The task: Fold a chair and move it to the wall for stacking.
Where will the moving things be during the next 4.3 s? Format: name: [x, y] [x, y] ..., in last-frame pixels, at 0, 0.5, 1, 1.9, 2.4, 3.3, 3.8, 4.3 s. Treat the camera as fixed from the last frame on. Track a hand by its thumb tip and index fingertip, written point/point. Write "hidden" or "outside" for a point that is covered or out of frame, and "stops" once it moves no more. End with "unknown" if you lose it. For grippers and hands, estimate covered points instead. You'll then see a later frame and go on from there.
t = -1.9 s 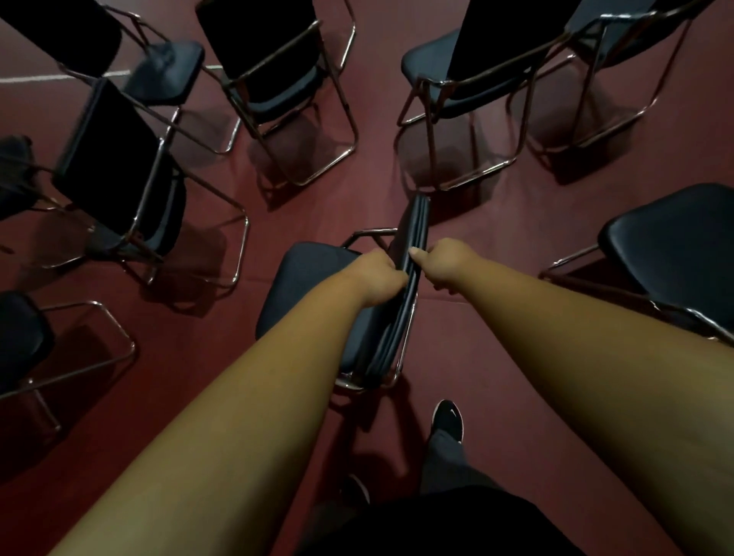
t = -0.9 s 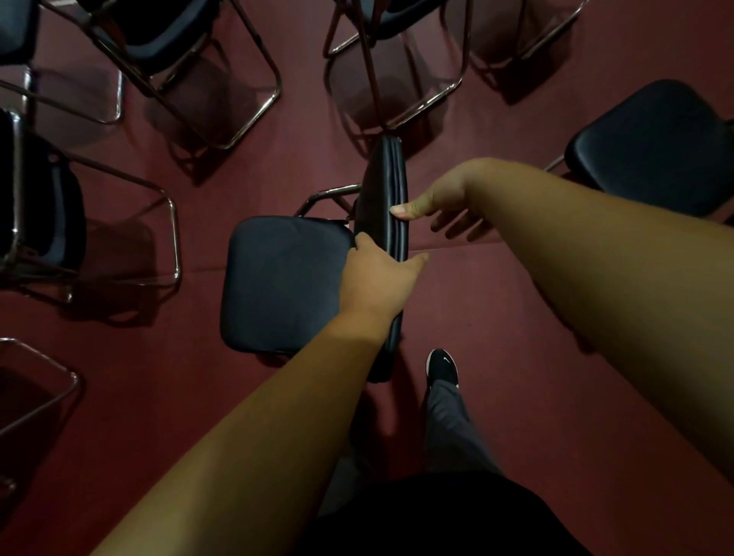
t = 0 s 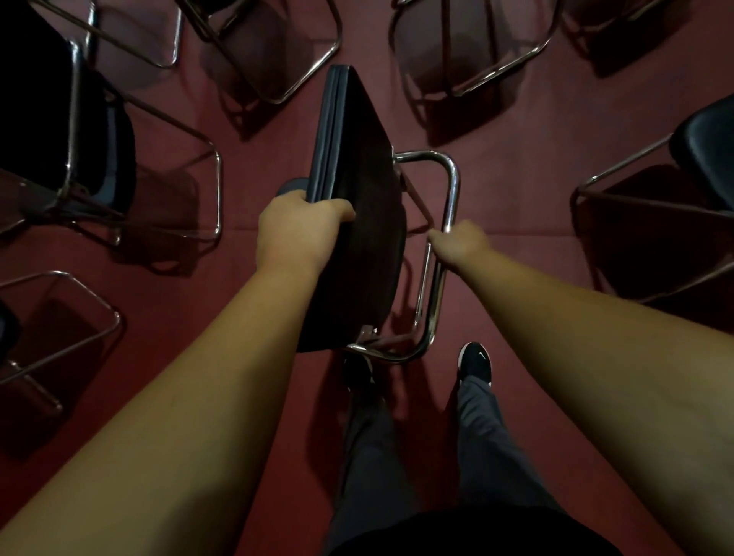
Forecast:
black padded folding chair with chrome frame: [361, 246] [359, 243] [350, 251] [339, 238] [353, 237] [471, 254] [466, 256] [430, 257]
left hand: [352, 206]/[337, 212] [350, 208]/[336, 214] [319, 223]/[310, 233] [283, 187]/[307, 215] [304, 189]/[316, 201] [548, 240]/[548, 204] [431, 248]/[413, 172] [398, 227]/[406, 164]
right hand: [426, 227]/[447, 242] [423, 257]/[427, 262] [381, 252]/[393, 261] [309, 187]/[325, 207] [321, 175]/[360, 199] [594, 141]/[593, 171] [603, 134]/[598, 160] [503, 133]/[527, 141]

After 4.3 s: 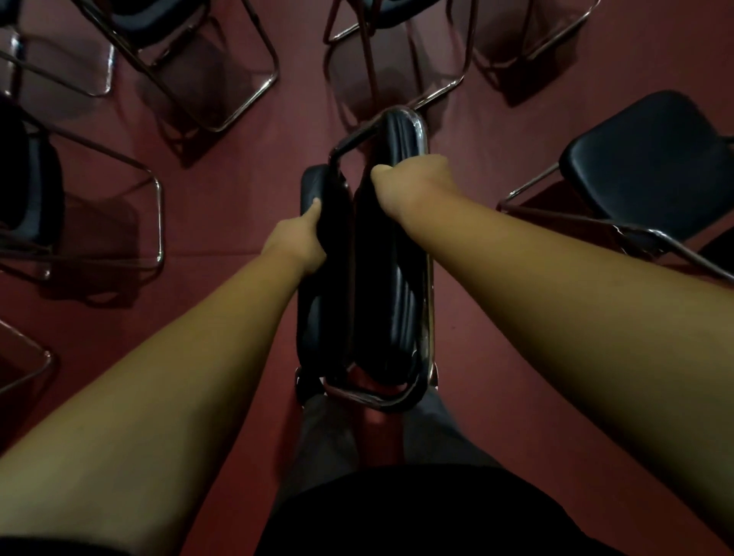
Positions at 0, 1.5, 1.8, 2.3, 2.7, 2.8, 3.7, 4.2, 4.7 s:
black padded folding chair with chrome frame: [365, 273] [417, 157] [428, 128] [468, 126] [492, 188] [489, 194] [539, 314] [562, 527] outside
left hand: [312, 250]/[316, 193] [372, 56]/[397, 3] [399, 51]/[422, 13] [434, 56]/[461, 27] [481, 101]/[517, 81] [504, 136]/[531, 109] [585, 296]/[629, 269] [604, 552]/outside outside
right hand: [383, 168]/[409, 173] [395, 73]/[434, 44] [420, 54]/[458, 25] [523, 138]/[566, 108] [546, 205]/[591, 187] [545, 206]/[592, 189] [587, 333]/[639, 344] outside outside

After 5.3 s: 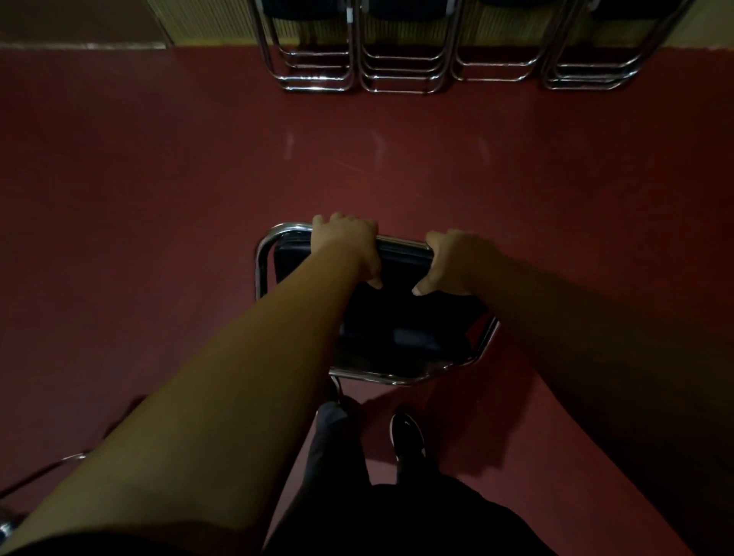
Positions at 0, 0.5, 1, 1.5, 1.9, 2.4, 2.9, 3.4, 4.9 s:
black padded folding chair with chrome frame: [390, 310] [309, 293] [309, 280] [353, 265] [444, 198] [527, 129] [498, 94] [496, 64] outside
left hand: [382, 285]/[367, 239] [303, 269]/[294, 231] [292, 251]/[291, 211] [333, 236]/[323, 206] [431, 169]/[419, 144] [513, 119]/[504, 90] [487, 65]/[475, 45] [487, 35]/[473, 24] outside
right hand: [411, 297]/[431, 252] [330, 274]/[346, 237] [326, 256]/[345, 228] [367, 239]/[384, 215] [465, 177]/[482, 156] [553, 121]/[572, 93] [522, 66]/[532, 46] [518, 38]/[526, 23] outside

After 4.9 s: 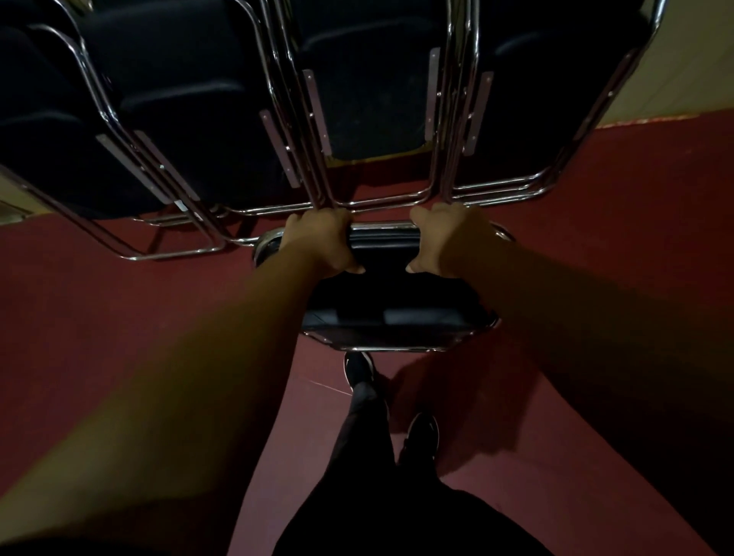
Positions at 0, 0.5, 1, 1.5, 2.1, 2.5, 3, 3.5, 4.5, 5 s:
black padded folding chair with chrome frame: [392, 292] [353, 235] [350, 199] [394, 110] [391, 39] [374, 31] [373, 33] [369, 33] [367, 28] [362, 35]
left hand: [364, 271]/[347, 236] [332, 206]/[315, 179] [327, 174]/[310, 150] [364, 91]/[346, 73] [366, 16]/outside [350, 7]/outside [352, 0]/outside [330, 16]/outside [325, 4]/outside [325, 7]/outside
right hand: [402, 274]/[417, 224] [366, 203]/[378, 162] [360, 163]/[362, 132] [399, 79]/[394, 57] [398, 6]/outside outside outside outside outside outside

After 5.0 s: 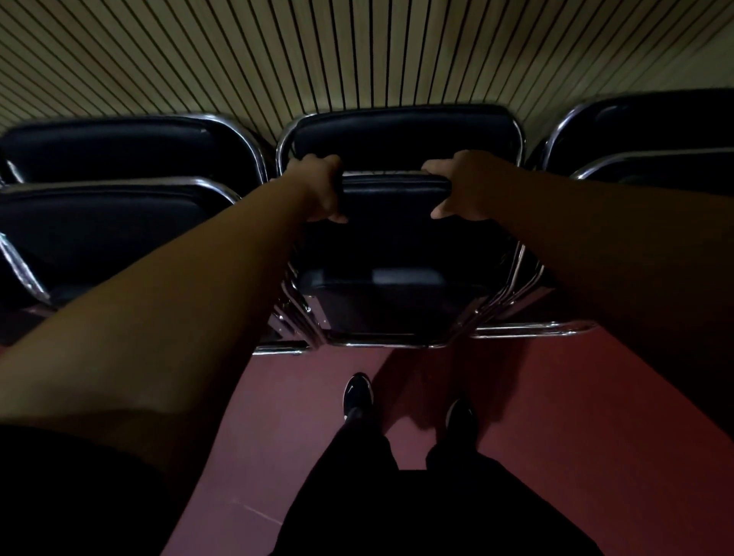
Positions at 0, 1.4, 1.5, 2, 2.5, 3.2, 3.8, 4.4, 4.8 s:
black padded folding chair with chrome frame: [392, 261] [388, 297] [388, 297] [388, 297] hidden hidden hidden hidden hidden
left hand: [345, 224]/[334, 170] [676, 269]/[663, 254] outside outside outside outside unknown
right hand: [434, 220]/[427, 167] outside outside outside outside outside unknown

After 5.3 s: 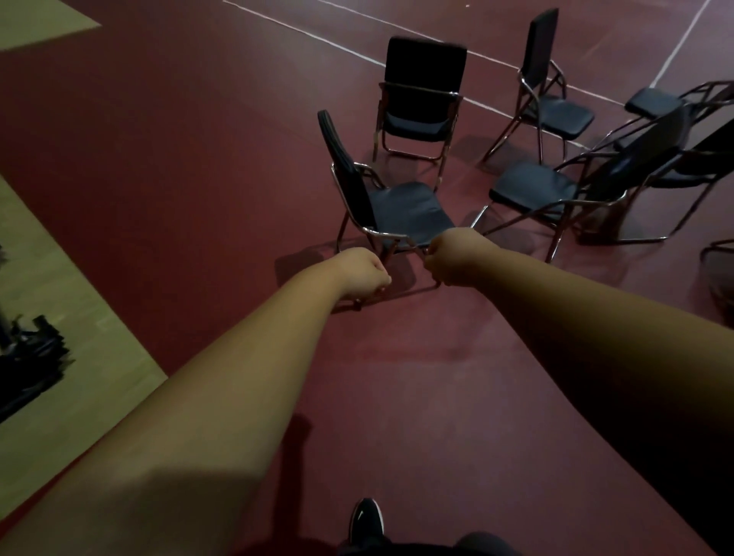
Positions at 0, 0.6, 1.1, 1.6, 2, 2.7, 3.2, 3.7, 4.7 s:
left hand: [382, 281]/[381, 290] [353, 197]/[351, 204] [343, 146]/[345, 152] [331, 130]/[331, 138] [325, 135]/[327, 144] [354, 127]/[348, 134] [397, 117]/[397, 120] [361, 158]/[365, 161] [351, 188]/[344, 205]
right hand: [431, 259]/[435, 267] [391, 173]/[391, 177] [377, 134]/[376, 138] [364, 121]/[367, 130] [348, 123]/[352, 132] [364, 132]/[364, 140] [410, 107]/[411, 130] [390, 110]/[398, 131] [373, 110]/[376, 126]

